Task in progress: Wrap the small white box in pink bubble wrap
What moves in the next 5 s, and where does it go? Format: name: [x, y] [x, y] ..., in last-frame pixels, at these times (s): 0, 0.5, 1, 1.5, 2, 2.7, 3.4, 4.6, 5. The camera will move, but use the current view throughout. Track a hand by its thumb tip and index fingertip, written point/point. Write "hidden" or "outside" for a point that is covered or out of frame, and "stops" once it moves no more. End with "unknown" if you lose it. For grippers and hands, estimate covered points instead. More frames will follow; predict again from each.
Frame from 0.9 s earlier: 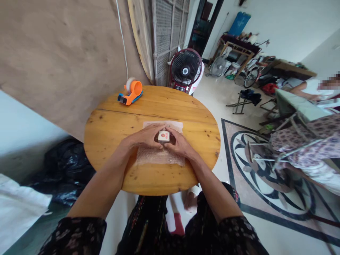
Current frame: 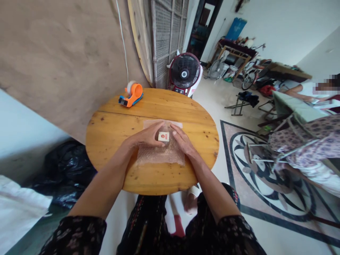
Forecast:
pink bubble wrap sheet: [161, 145] [161, 145] [160, 146] [162, 137] [162, 134] stops
left hand: [164, 146]/[168, 124] [165, 145]/[167, 122] [165, 142]/[168, 123] [163, 141]/[167, 122] [160, 127]/[164, 120] [162, 134]/[167, 126] stops
right hand: [173, 132]/[169, 125] [173, 133]/[169, 125] [167, 165]/[162, 151] [170, 150]/[167, 151] [167, 134]/[167, 135] [168, 136]/[168, 130] [171, 135]/[169, 131] [165, 139]/[162, 136] [165, 139]/[161, 137]

